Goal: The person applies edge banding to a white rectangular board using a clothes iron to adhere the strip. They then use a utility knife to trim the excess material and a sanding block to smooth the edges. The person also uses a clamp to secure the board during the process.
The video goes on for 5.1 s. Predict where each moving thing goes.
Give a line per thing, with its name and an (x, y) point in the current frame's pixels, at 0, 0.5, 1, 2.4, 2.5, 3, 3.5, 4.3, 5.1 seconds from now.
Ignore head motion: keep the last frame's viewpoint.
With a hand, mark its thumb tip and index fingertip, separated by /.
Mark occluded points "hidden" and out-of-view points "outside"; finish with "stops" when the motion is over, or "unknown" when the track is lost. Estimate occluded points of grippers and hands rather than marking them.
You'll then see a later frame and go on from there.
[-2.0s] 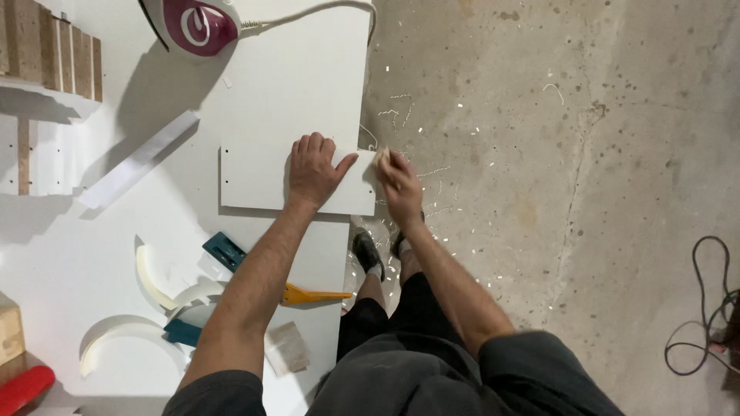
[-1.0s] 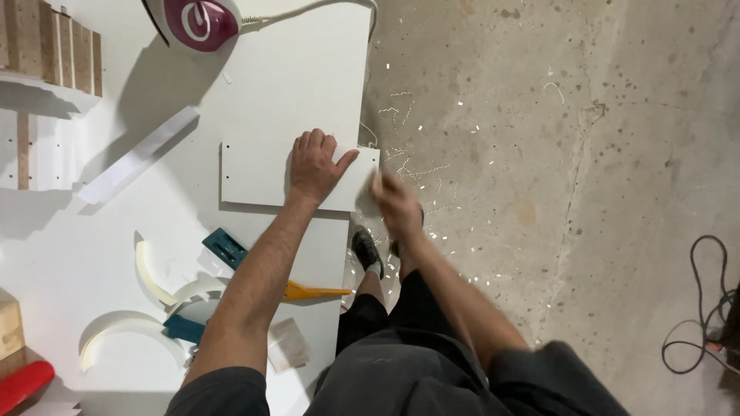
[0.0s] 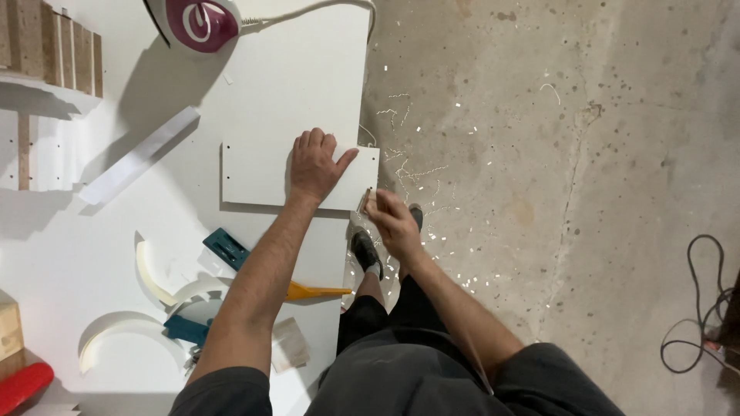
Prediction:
sanding block: (369, 203) (372, 159) (314, 257) (322, 257) (322, 257) (322, 257) (322, 257) (322, 257) (317, 266)
yellow scraper: (312, 291) (312, 291) (312, 291) (368, 240) (368, 236) (376, 204) (387, 173) (425, 227) (307, 301)
left hand: (358, 152)/(329, 154) (358, 153)/(327, 155) (357, 155)/(328, 156) (357, 154)/(331, 155) (358, 153)/(330, 155) (358, 154)/(330, 156) (358, 153)/(330, 156) (458, 164)/(454, 171) (343, 148)/(327, 150)
right hand: (369, 215)/(365, 209) (368, 191)/(366, 181) (306, 261)/(301, 256) (367, 233)/(360, 234) (368, 228)/(361, 230) (375, 193)/(369, 195) (388, 161)/(380, 164) (423, 230)/(420, 229) (306, 279)/(302, 265)

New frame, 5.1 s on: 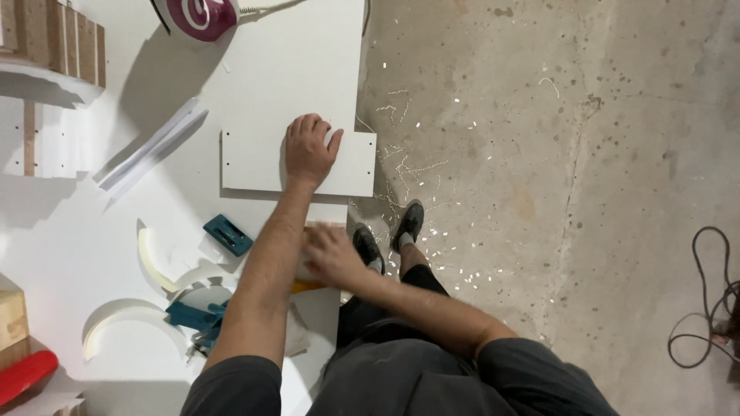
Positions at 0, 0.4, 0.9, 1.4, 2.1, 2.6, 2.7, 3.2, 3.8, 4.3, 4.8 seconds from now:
sanding block: (317, 243) (345, 219) (393, 181) (385, 154) (379, 182) (384, 138) (380, 126) (372, 180) (370, 122) (364, 167) (373, 184)
right hand: (306, 261)/(302, 247) (339, 230)/(340, 214) (387, 196)/(393, 182) (377, 166)/(382, 152) (371, 197)/(376, 185) (380, 153)/(378, 142) (377, 142)/(375, 130) (366, 193)/(361, 183) (369, 135)/(365, 126) (361, 175)/(356, 163) (372, 202)/(372, 189)

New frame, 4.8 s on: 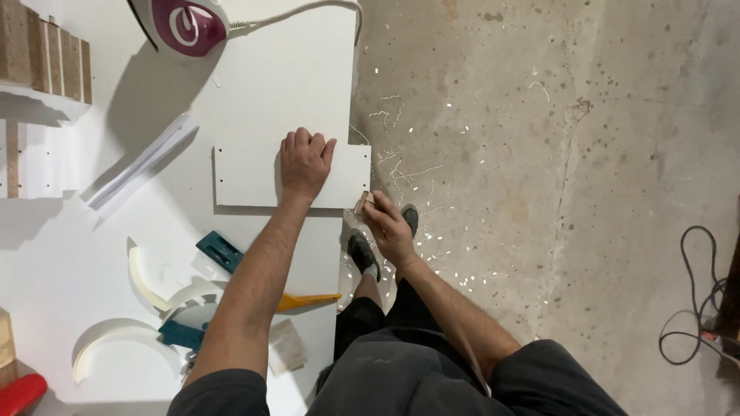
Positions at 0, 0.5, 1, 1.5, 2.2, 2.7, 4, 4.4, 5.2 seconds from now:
sanding block: (365, 205) (363, 200) (371, 156) (365, 182) (371, 148) (362, 200) (312, 256) stops
right hand: (366, 218)/(366, 206) (362, 195)/(355, 187) (370, 166)/(365, 157) (365, 190)/(357, 184) (370, 162)/(371, 148) (362, 212)/(354, 205) (359, 173)/(365, 177) (368, 152)/(367, 140) (361, 206)/(362, 227)

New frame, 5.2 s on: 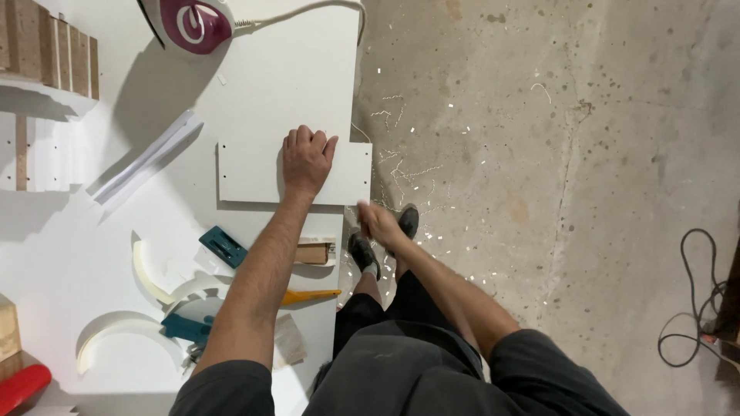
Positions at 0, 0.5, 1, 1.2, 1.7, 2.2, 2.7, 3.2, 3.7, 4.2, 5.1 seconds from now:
white rectangular board: (295, 173) (295, 173) (295, 173) (295, 173) (295, 173) (295, 173) (295, 173) (284, 160) (291, 157) (294, 160) (292, 164)
left hand: (336, 139)/(319, 150) (334, 141)/(320, 146) (327, 168)/(316, 170) (334, 209)/(329, 213) (360, 196)/(345, 158) (360, 190)/(340, 143) (362, 205)/(343, 149) (352, 181)/(346, 170) (357, 133)/(343, 128) (360, 138)/(345, 130) (353, 140)/(341, 134)
right hand: (361, 203)/(362, 225) (375, 178)/(375, 182) (363, 183)/(374, 181) (361, 178)/(370, 172) (364, 152)/(366, 153) (372, 146)/(370, 154) (367, 186)/(366, 183) (374, 184)/(386, 159) (355, 184)/(365, 173) (369, 175)/(369, 178) (298, 268)/(293, 247)

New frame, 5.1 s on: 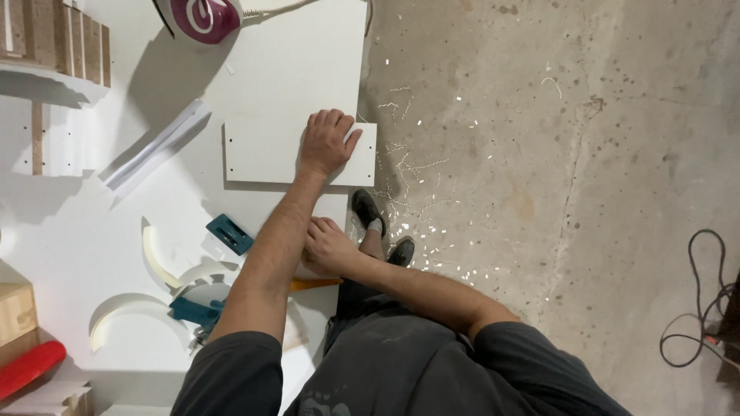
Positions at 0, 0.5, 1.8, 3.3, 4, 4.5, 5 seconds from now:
sanding block: (319, 243) (337, 221) (383, 127) (382, 155) (376, 133) (358, 224) (316, 246)
left hand: (361, 131)/(349, 125) (362, 129)/(350, 125) (362, 125)/(352, 123) (362, 123)/(352, 120) (358, 121)/(349, 123) (354, 116)/(350, 119) (352, 117)/(349, 119)
right hand: (304, 256)/(300, 235) (335, 234)/(331, 218) (377, 138)/(382, 119) (378, 166)/(378, 153) (368, 137)/(363, 127) (354, 234)/(347, 227) (374, 177)/(386, 173)

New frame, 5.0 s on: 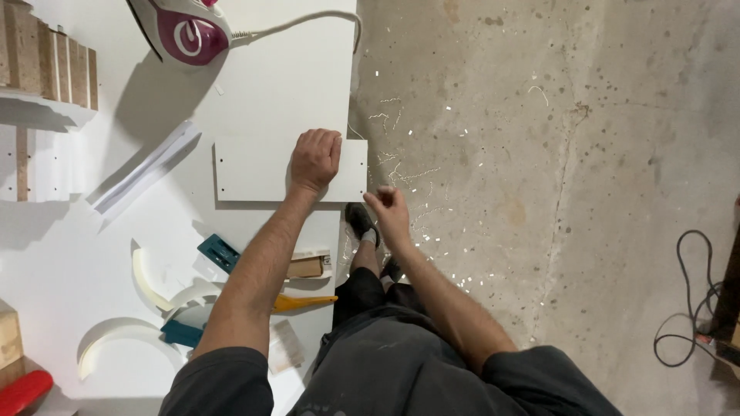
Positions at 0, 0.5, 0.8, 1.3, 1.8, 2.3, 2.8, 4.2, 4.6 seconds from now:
white rectangular board: (291, 171) (291, 171) (291, 171) (291, 171) (288, 171) (273, 189) (238, 229) (204, 203) (210, 196)
left hand: (340, 138)/(337, 139) (341, 139)/(338, 139) (342, 139)/(340, 139) (343, 138)/(339, 138) (333, 135)/(331, 133) (254, 205)/(263, 214) (276, 226)/(263, 238) (237, 210)/(221, 222) (239, 199)/(221, 210)
right hand: (363, 195)/(375, 190) (365, 162)/(366, 161) (372, 135)/(371, 144) (354, 149)/(351, 162) (344, 171)/(347, 169) (340, 161)/(347, 167) (236, 220)/(140, 162) (122, 164)/(45, 188) (171, 178)/(128, 208)

